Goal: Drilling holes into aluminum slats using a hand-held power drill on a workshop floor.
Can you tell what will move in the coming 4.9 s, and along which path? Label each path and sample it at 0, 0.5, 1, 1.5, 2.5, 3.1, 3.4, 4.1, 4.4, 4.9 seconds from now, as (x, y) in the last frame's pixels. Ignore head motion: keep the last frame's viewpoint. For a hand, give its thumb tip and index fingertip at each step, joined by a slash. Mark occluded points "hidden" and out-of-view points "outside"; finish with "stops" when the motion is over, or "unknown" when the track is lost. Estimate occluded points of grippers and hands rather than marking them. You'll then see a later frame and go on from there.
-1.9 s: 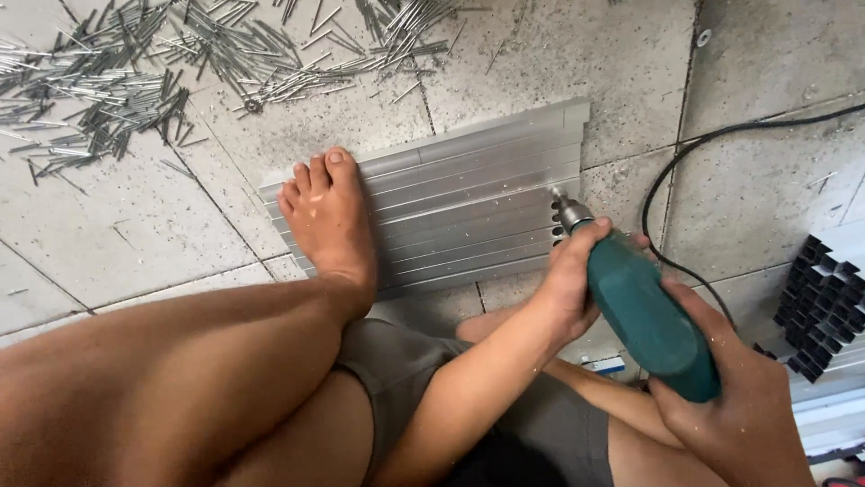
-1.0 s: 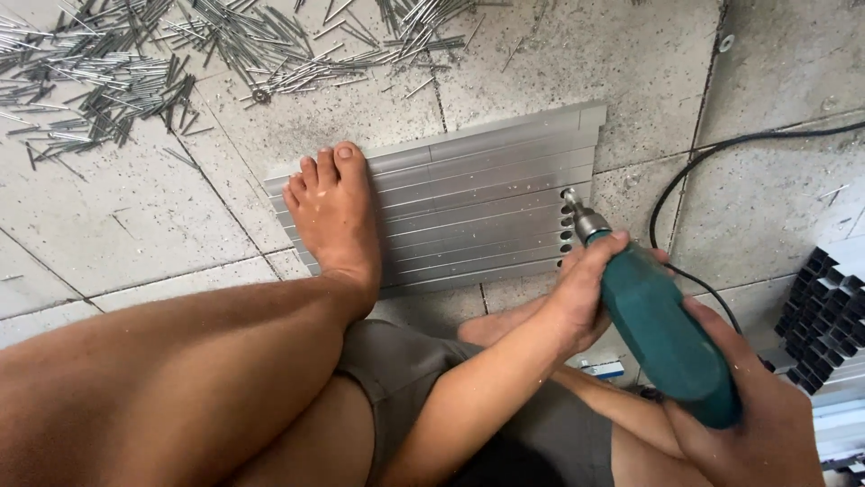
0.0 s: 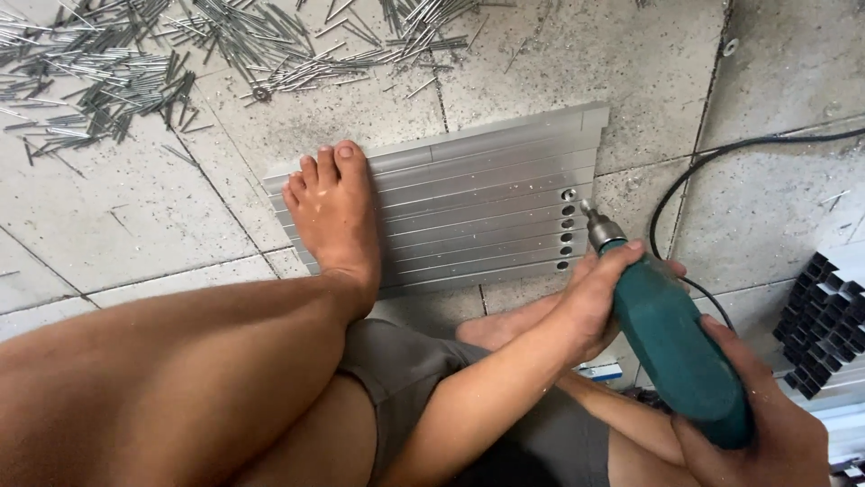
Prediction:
teal corded power drill: (674, 340) (663, 338) (658, 341) (646, 322) (646, 325) (642, 312) (639, 309) (628, 307) (635, 307) (638, 304)
left hand: (634, 246)/(643, 253) (621, 248)/(629, 254) (616, 251)/(622, 256) (607, 233)/(613, 239) (610, 234)/(645, 249) (593, 223)/(609, 226) (592, 219)/(609, 226) (585, 220)/(606, 224) (588, 221)/(609, 225) (599, 216)/(635, 235)
right hand: (684, 430)/(709, 328) (681, 436)/(695, 331) (669, 433)/(686, 335) (663, 408)/(681, 315) (673, 430)/(677, 306) (680, 407)/(666, 288) (679, 406)/(669, 281) (647, 400)/(649, 283) (669, 401)/(657, 286) (649, 380)/(671, 286)

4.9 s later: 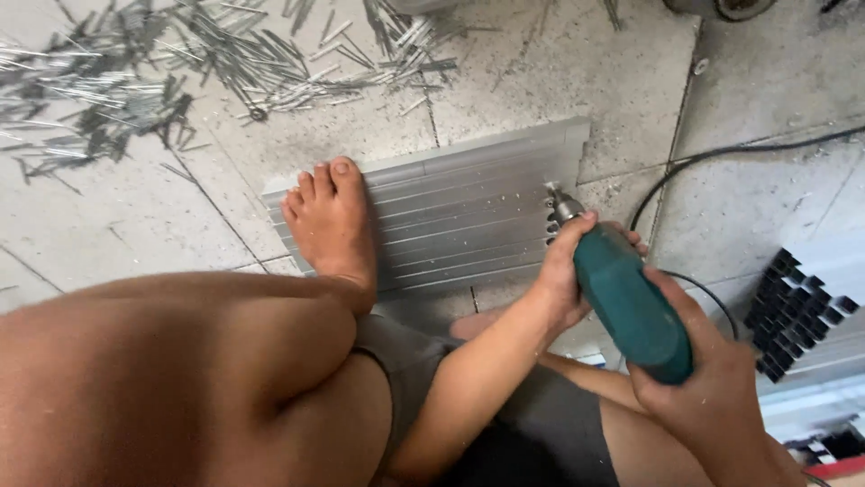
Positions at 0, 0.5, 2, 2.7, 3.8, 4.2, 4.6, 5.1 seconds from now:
teal corded power drill: (626, 295) (630, 308) (643, 295) (648, 290) (651, 277) (648, 270) (638, 273) (636, 278)
left hand: (587, 212)/(621, 230) (596, 220)/(631, 236) (605, 206)/(634, 220) (608, 203)/(636, 216) (590, 192)/(627, 200) (586, 186)/(635, 199) (581, 192)/(622, 197) (592, 198)/(636, 215)
right hand: (637, 366)/(655, 277) (639, 384)/(663, 293) (652, 381)/(675, 282) (660, 372)/(676, 274) (693, 362)/(675, 245) (688, 351)/(668, 235) (685, 371)/(660, 241) (663, 364)/(663, 255)

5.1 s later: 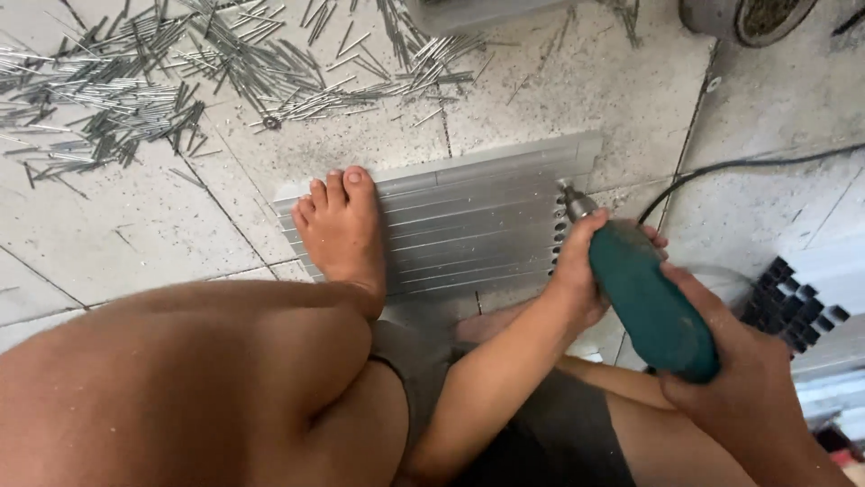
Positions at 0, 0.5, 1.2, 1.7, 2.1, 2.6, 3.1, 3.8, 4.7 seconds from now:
teal corded power drill: (645, 294) (646, 302) (664, 311) (664, 303) (658, 303) (646, 309) (642, 301) (650, 289) (662, 308)
left hand: (600, 210)/(645, 229) (603, 214)/(645, 230) (621, 218)/(656, 233) (619, 211)/(654, 225) (616, 210)/(647, 222) (606, 216)/(640, 228) (600, 211)/(641, 222) (604, 198)/(657, 221) (623, 214)/(651, 230)
right hand: (671, 380)/(675, 273) (660, 383)/(679, 284) (676, 396)/(699, 299) (682, 398)/(696, 290) (679, 400)/(689, 287) (665, 405)/(677, 295) (671, 405)/(673, 285) (672, 379)/(679, 269) (673, 390)/(700, 298)

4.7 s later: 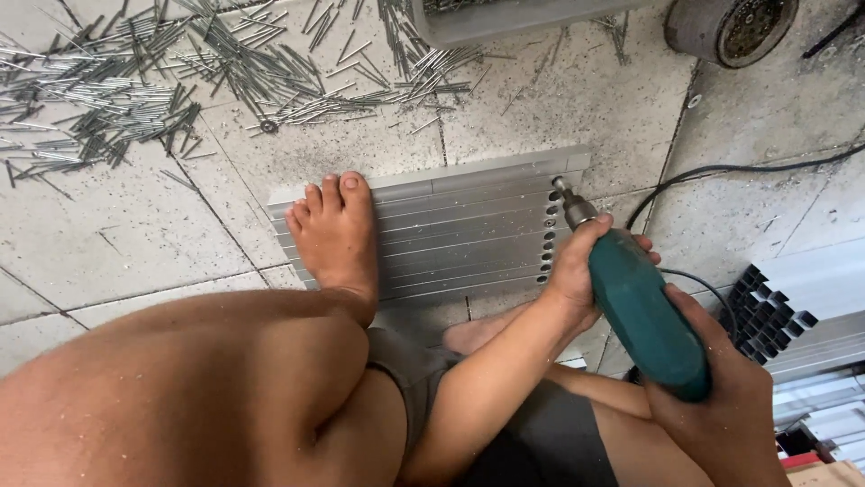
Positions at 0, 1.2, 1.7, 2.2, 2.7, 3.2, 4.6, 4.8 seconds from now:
teal corded power drill: (639, 306) (647, 308) (651, 307) (656, 295) (655, 296) (650, 280) (645, 273) (643, 272)
left hand: (603, 217)/(629, 232) (605, 215)/(633, 233) (607, 212)/(636, 231) (611, 200)/(641, 220) (609, 197)/(642, 217) (592, 192)/(634, 204) (587, 185)/(640, 201) (590, 185)/(644, 204)
right hand: (649, 383)/(674, 296) (656, 389)/(679, 298) (655, 385)/(683, 296) (669, 380)/(693, 282) (672, 385)/(685, 274) (684, 374)/(677, 255) (688, 366)/(675, 241) (667, 361)/(673, 252)

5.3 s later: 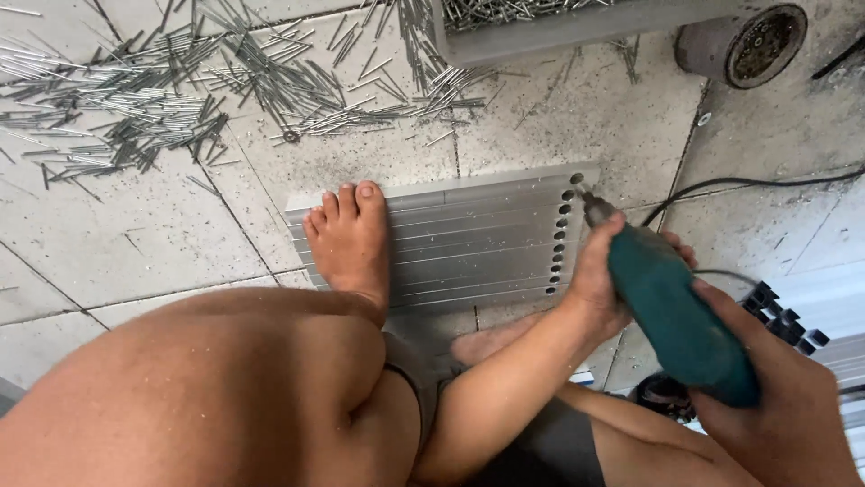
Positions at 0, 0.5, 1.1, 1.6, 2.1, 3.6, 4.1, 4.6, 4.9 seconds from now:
teal corded power drill: (670, 306) (710, 328) (678, 307) (740, 251) hidden hidden (510, 113) (420, 381) (385, 374)
left hand: (619, 213)/(665, 235) (651, 258)/(666, 263) (477, 162)/(471, 167) (247, 309)/(222, 273) (318, 336)/(337, 272) (354, 301)/(390, 211) (342, 360)/(321, 294) (343, 346)/(369, 333) (328, 339)/(351, 318)
right hand: (699, 400)/(703, 292) (727, 408)/(751, 309) (683, 357)/(662, 321) (685, 334)/(657, 299) unknown

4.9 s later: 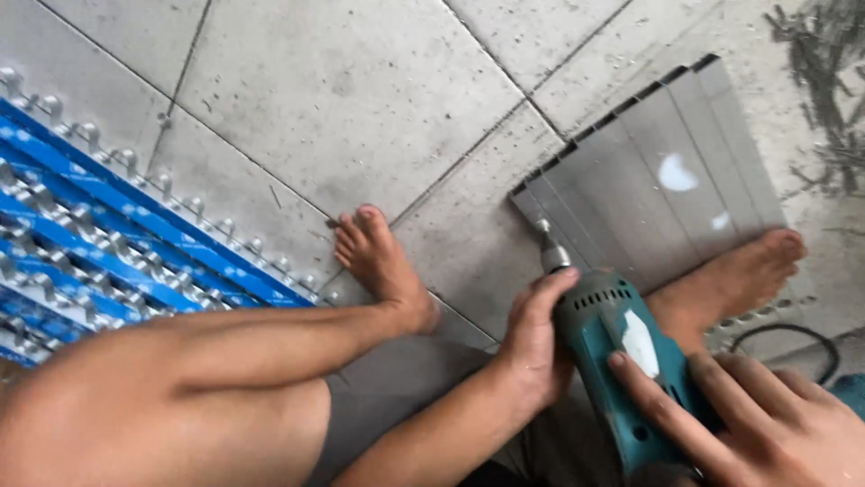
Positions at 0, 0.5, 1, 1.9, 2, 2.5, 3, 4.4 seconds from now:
teal corded power drill: (626, 358) (613, 350) (607, 354) (615, 342) (608, 339) (612, 332) (621, 334) (617, 328)
left hand: (564, 277)/(576, 269) (566, 269)/(571, 264) (572, 270)/(573, 266) (573, 258)/(596, 261) (570, 258)/(591, 260) (569, 251)/(598, 254) (576, 252)/(603, 255) (565, 247)/(593, 247)
right hand: (663, 445)/(616, 362) (661, 412)/(607, 361) (667, 397)/(595, 351) (648, 419)/(598, 338) (657, 373)/(589, 326) (635, 418)/(599, 328) (659, 384)/(603, 324) (690, 405)/(602, 330)

